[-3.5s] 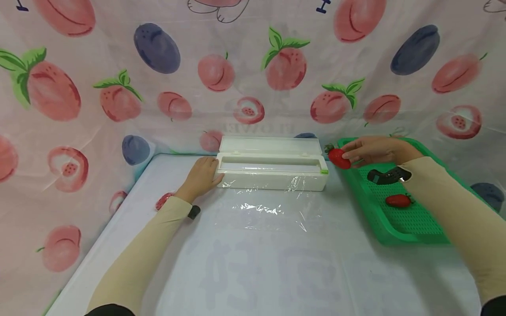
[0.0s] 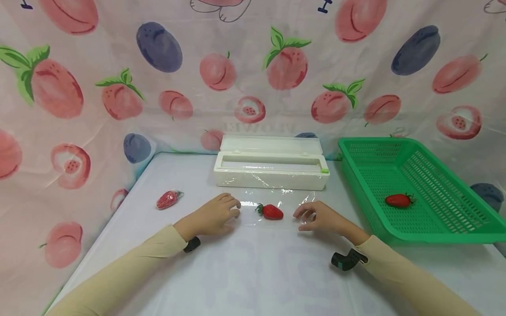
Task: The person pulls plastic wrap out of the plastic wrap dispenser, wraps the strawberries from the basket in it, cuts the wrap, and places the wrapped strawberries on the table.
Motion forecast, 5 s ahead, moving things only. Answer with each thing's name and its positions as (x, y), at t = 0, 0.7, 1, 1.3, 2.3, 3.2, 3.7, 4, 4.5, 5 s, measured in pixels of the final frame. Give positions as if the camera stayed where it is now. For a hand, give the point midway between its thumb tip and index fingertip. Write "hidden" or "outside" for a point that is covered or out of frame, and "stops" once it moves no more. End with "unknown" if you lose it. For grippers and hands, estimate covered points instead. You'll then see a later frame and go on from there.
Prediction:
red strawberry: (271, 212) (271, 212) (271, 212) (271, 212) (271, 212) (274, 210) (274, 210) (274, 208) (277, 203) (275, 197)
clear plastic wrap sheet: (267, 207) (269, 206) (269, 203) (270, 200) (273, 200) (276, 199) (273, 194) (276, 193) (276, 188) (275, 188)
left hand: (237, 221) (235, 215) (234, 208) (234, 202) (258, 199) (274, 210) (276, 208) (276, 205) (274, 199) (273, 195)
right hand: (298, 223) (306, 225) (308, 216) (306, 207) (302, 208) (304, 198) (279, 214) (279, 211) (280, 205) (281, 195)

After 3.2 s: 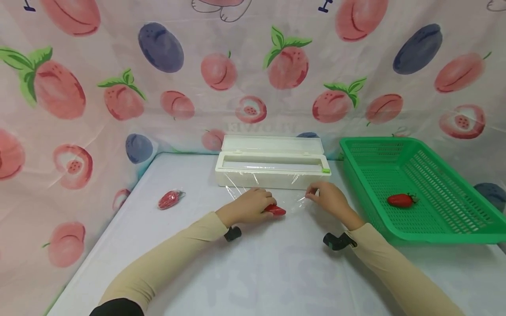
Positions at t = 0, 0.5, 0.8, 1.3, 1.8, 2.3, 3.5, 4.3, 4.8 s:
red strawberry: (275, 210) (275, 210) (275, 208) (278, 203) (277, 197) stops
clear plastic wrap sheet: (277, 199) (274, 194) (277, 193) (278, 188) (276, 188) (276, 186) (276, 189) stops
left hand: (275, 210) (278, 208) (277, 205) (275, 199) (274, 194) (274, 195) (273, 196) (272, 191) (271, 196)
right hand: (305, 198) (280, 214) (280, 211) (282, 205) (282, 195) stops

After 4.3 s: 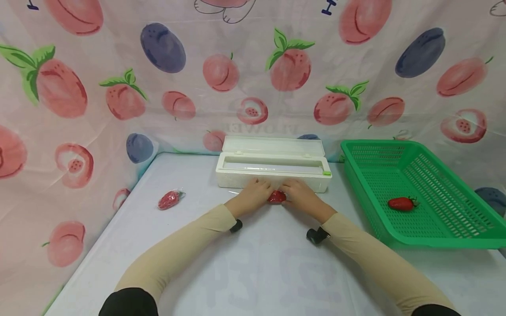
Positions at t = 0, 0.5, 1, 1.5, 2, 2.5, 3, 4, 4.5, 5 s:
green slide cutter of the dispenser: (327, 173) (327, 173) (327, 173) (327, 173) (327, 173) (327, 173) (327, 173) (326, 173) (319, 173) (289, 172)
left hand: (272, 192) (271, 198) (272, 197) (273, 194) (274, 189) (273, 195) (289, 184) (323, 172) (318, 170) (288, 171)
right hand: (281, 197) (281, 199) (282, 200) (283, 195) (282, 195) (296, 186) (316, 173) stops

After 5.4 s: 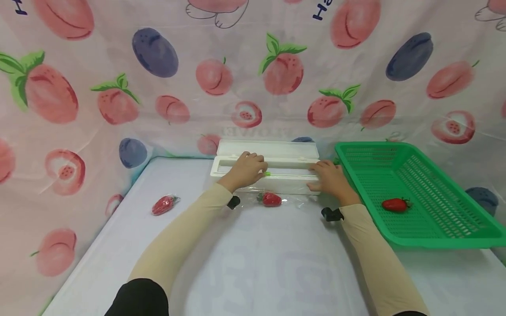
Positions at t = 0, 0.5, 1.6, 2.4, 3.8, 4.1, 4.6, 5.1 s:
red strawberry: (270, 200) (270, 200) (270, 200) (271, 206) (273, 224) stops
clear plastic wrap sheet: (274, 197) (274, 197) (274, 197) (270, 204) (270, 222) stops
green slide cutter of the dispenser: (267, 174) (235, 173) (215, 171) stops
left hand: (266, 174) (234, 173) (250, 178) (266, 205) (269, 223) stops

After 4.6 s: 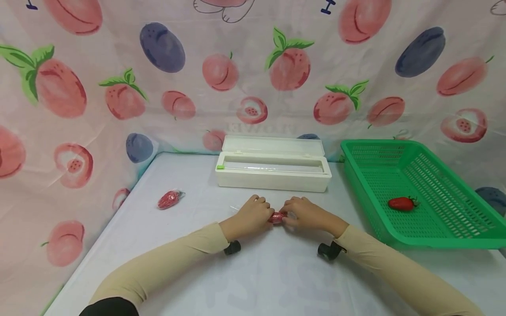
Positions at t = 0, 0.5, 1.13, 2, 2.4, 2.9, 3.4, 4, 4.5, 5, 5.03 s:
red strawberry: (277, 218) (277, 218) (274, 216) (275, 211) (277, 213) (280, 212) (284, 209) (279, 210) stops
left hand: (272, 220) (273, 217) (270, 216) (268, 215) (274, 218) (273, 213) (271, 218) (275, 209) stops
right hand: (282, 217) (286, 216) (280, 214) (289, 222) (286, 222) (285, 215) (292, 216) (284, 211) (277, 213) (281, 207) (282, 206)

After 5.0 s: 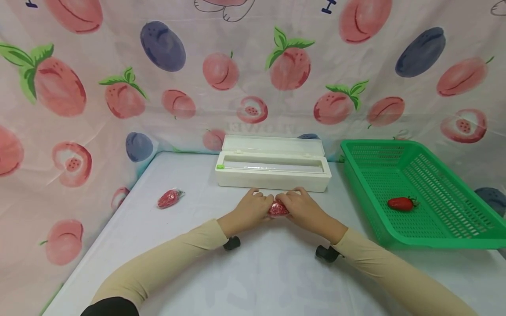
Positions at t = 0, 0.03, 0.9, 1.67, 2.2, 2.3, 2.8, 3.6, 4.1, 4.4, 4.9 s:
red strawberry: (277, 208) (277, 208) (268, 200) (234, 193) (199, 196) (195, 198) (186, 202) (180, 203) stops
clear plastic wrap sheet: (277, 208) (277, 208) (268, 200) (234, 193) (199, 196) (195, 198) (186, 202) (180, 203) stops
left hand: (273, 210) (273, 210) (261, 201) (231, 196) (201, 199) (197, 201) (185, 205) (190, 195) (225, 169) (242, 166) (244, 167)
right hand: (281, 206) (282, 206) (277, 203) (245, 194) (213, 196) (209, 197) (197, 201) (201, 196) (239, 177) (275, 167) (308, 164)

